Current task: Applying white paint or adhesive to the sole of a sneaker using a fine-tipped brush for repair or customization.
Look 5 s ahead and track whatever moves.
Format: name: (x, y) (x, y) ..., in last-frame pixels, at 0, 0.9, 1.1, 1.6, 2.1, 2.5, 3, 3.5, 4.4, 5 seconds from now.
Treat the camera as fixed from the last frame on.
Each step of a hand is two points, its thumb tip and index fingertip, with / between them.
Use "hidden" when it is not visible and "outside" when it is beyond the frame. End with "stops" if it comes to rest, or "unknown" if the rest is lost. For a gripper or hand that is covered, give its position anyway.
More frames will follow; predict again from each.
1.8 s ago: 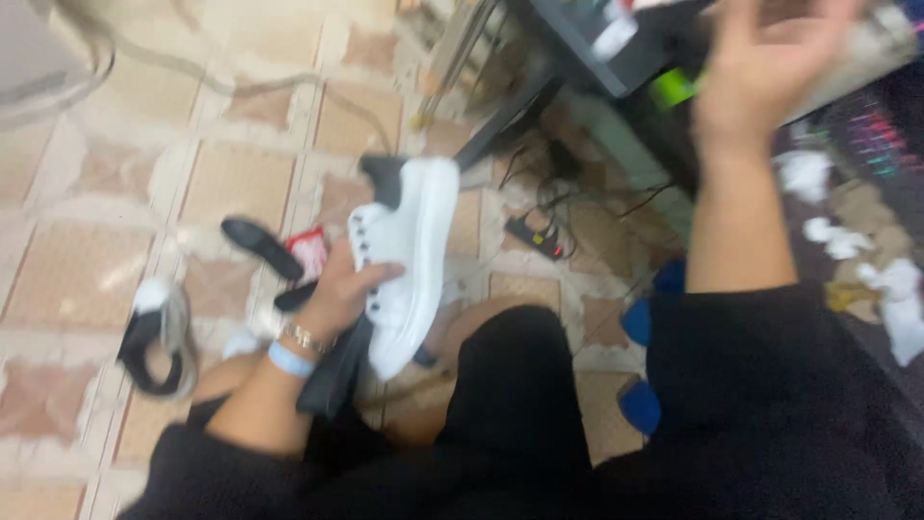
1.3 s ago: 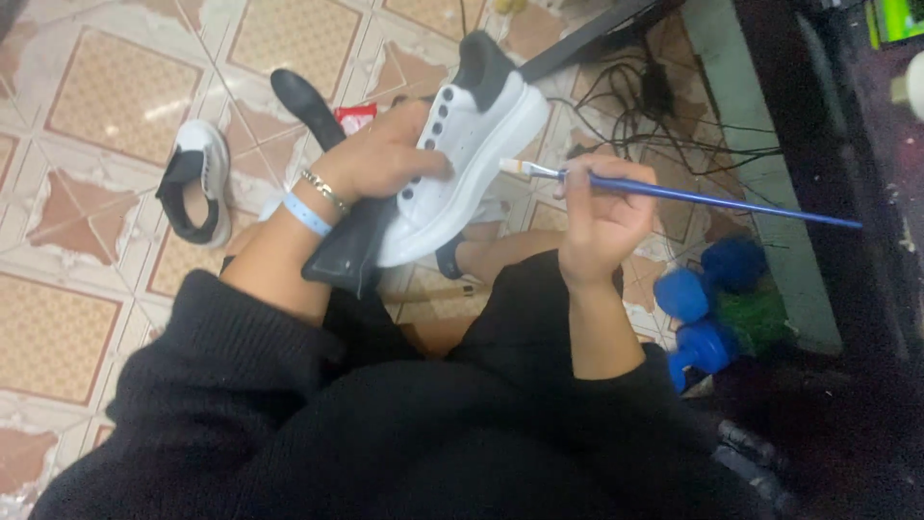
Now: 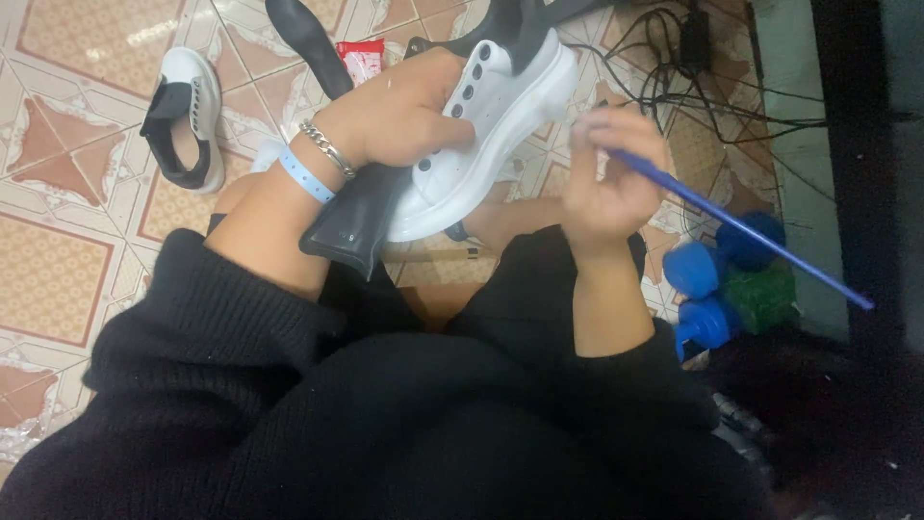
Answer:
white sneaker with black heel tab: (479, 127) (481, 128) (479, 125) (475, 118) (476, 113) (474, 107) (477, 113) stops
blue-handled paintbrush: (715, 212) (705, 213) (658, 240) (660, 258) (661, 282) (673, 278) (663, 267) (677, 262) (727, 212) (726, 187)
left hand: (479, 133)/(477, 129) (479, 137)/(449, 132) (476, 135)/(468, 124) (476, 129)/(481, 115) (469, 125)/(453, 110) (464, 119)/(447, 105) (472, 124)/(465, 112) (478, 126)/(480, 112) (485, 130)/(495, 108) (477, 130)/(470, 124)
right hand: (576, 132)/(589, 140) (575, 134)/(585, 142) (550, 158)/(555, 162) (552, 179)/(552, 184) (539, 195)/(548, 203) (544, 209)/(554, 211) (573, 159)/(576, 168) (573, 160)/(579, 165) (612, 139)/(625, 151) (604, 131)/(619, 140)

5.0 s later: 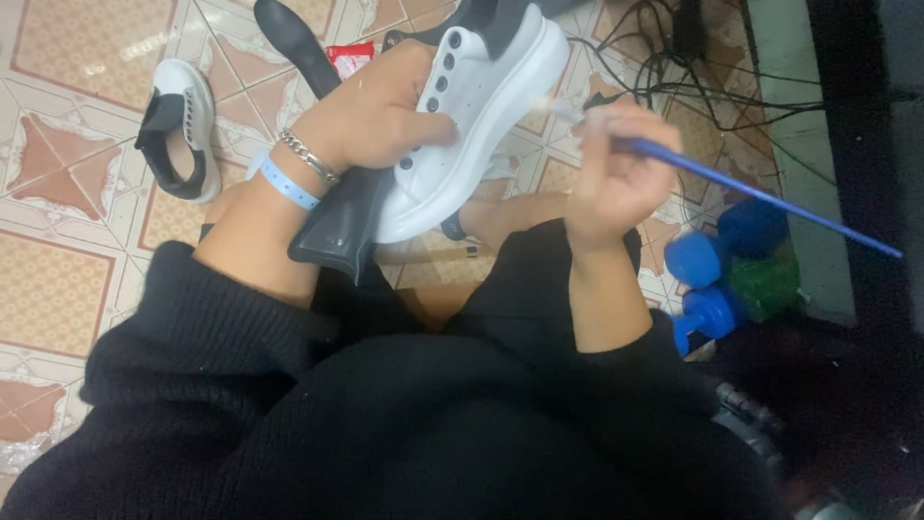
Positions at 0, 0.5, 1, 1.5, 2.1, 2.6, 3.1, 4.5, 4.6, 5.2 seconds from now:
blue-handled paintbrush: (713, 176) (711, 179) (701, 192) (705, 188) (686, 212) (685, 174) (703, 176) (684, 154) (699, 156) (713, 173)
left hand: (462, 129)/(455, 124) (471, 129)/(479, 113) (462, 129)/(457, 127) (466, 130)/(477, 117) (461, 129)/(453, 124) (457, 123)/(442, 126) (458, 117)/(449, 122) (458, 116)/(440, 119) stops
right hand: (589, 124)/(604, 133) (598, 127)/(612, 141) (569, 141)/(583, 151) (594, 121)/(606, 130) (562, 153)/(572, 159) (554, 159)/(573, 167) (583, 128)/(597, 137) (575, 143)/(594, 150) (570, 134)/(591, 142) (602, 111)/(618, 118)

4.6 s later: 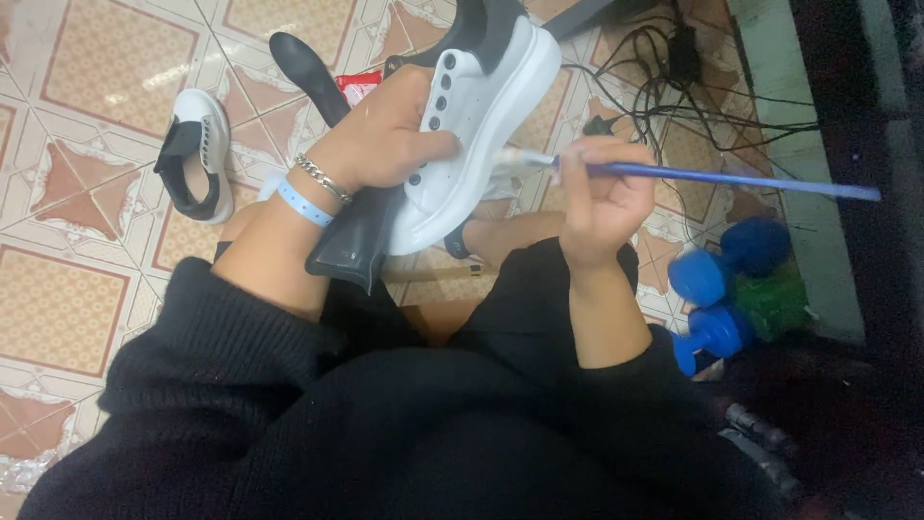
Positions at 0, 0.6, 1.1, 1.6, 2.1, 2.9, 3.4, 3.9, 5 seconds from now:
white sneaker with black heel tab: (465, 131) (468, 134) (470, 128) (442, 73) (458, 85) (475, 67) (479, 81) (480, 110) (437, 91)
blue-handled paintbrush: (687, 175) (703, 191) (703, 192) (720, 184) (789, 257) outside outside outside (639, 172)
left hand: (461, 140)/(444, 142) (462, 144)/(442, 144) (462, 130)/(458, 140) (438, 27)/(431, 55) (453, 73)/(407, 3) (475, 89)/(453, 14) (479, 58)/(461, 57) (489, 59)/(461, 78) (482, 26)/(423, 40)
right hand: (566, 155)/(585, 162) (595, 133)/(610, 140) (628, 108)/(635, 129) (646, 120)/(661, 135) (718, 173)/(744, 193) outside outside outside (541, 114)/(556, 123)

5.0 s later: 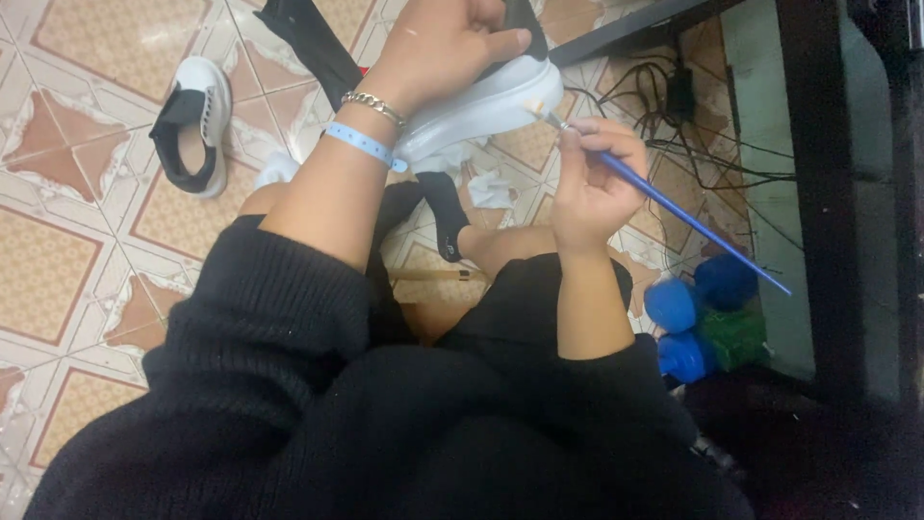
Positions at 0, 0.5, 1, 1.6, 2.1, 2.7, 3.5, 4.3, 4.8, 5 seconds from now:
white sneaker with black heel tab: (469, 95) (467, 98) (467, 99) (464, 101) (450, 98) (447, 101) (444, 102) (445, 99) stops
blue-handled paintbrush: (657, 198) (649, 222) (644, 212) (649, 202) (669, 189) (678, 182) (675, 190) (668, 209) (644, 215) (630, 229)
left hand: (521, 41)/(465, 45) (520, 43)/(476, 52) (519, 44)/(473, 60) (517, 46)/(468, 63) (510, 57)/(459, 69) (509, 61)/(456, 69) (507, 64)/(459, 73) (504, 51)/(463, 61) unknown
right hand: (572, 132)/(585, 143) (568, 138)/(570, 150) (557, 136)/(560, 150) (560, 136)/(567, 148) (585, 133)/(598, 143) (594, 131)/(610, 137) (592, 134)/(605, 145) (587, 132)/(594, 146) (554, 147)/(556, 162) (564, 147)/(561, 165)

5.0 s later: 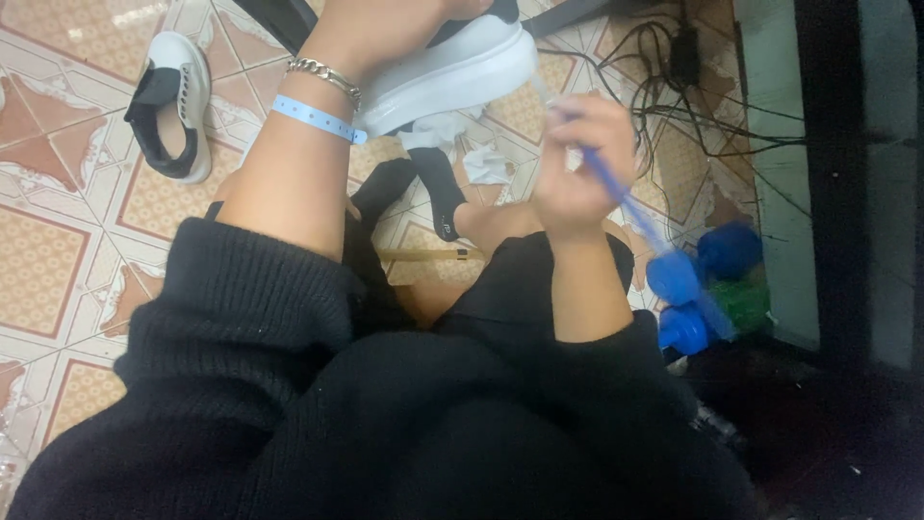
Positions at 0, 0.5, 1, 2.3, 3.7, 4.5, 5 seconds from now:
white sneaker with black heel tab: (428, 61) (428, 58) (424, 56) (431, 54) hidden (435, 33) (433, 30)
blue-handled paintbrush: (628, 202) (606, 229) (594, 217) (636, 191) (592, 203) (612, 223) (601, 209)
right hand: (556, 114)/(553, 134) (521, 120)/(520, 153) (515, 122)/(509, 154) (534, 108)/(534, 127) (500, 140)/(509, 157) (521, 128)/(525, 143) (513, 130)/(519, 144)

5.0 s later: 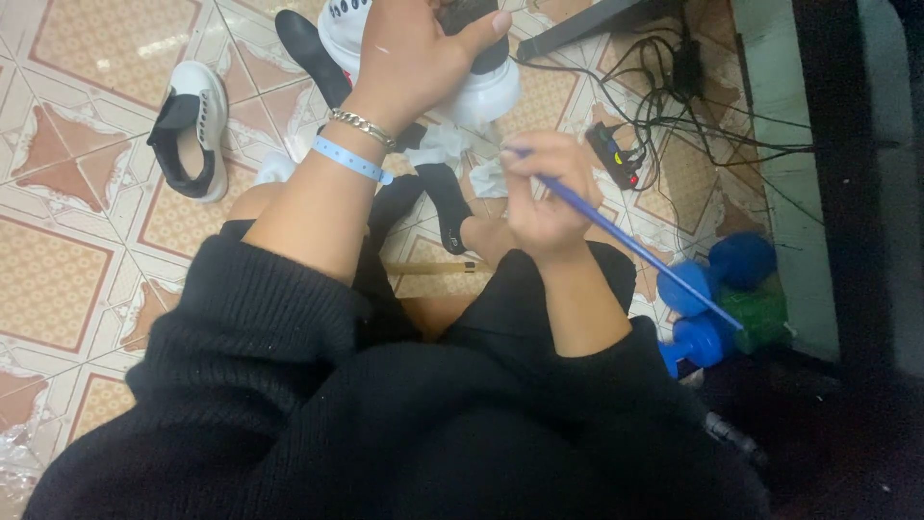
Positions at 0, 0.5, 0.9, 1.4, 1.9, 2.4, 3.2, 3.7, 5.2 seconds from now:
white sneaker with black heel tab: (436, 56) (435, 56) (434, 55) (432, 56) (433, 54) (445, 56) (457, 66) (459, 70) (465, 72)
blue-handled paintbrush: (601, 222) (630, 206) (631, 204) (633, 205) (619, 222) (657, 189) (667, 175) (671, 170) (696, 193)
left hand: (502, 18)/outside (503, 20)/outside (503, 17)/outside (503, 15)/outside (497, 9)/outside (503, 24)/(449, 21) (509, 34)/(460, 26) (512, 36)/(485, 24) (517, 38)/(466, 54)
right hand: (512, 149)/(519, 162) (543, 129)/(545, 144) (544, 126)/(545, 143) (547, 127)/(548, 143) (525, 147)/(533, 163) (551, 132)/(567, 144) (576, 120)/(592, 130) (577, 116)/(596, 125) (615, 120)/(635, 131)

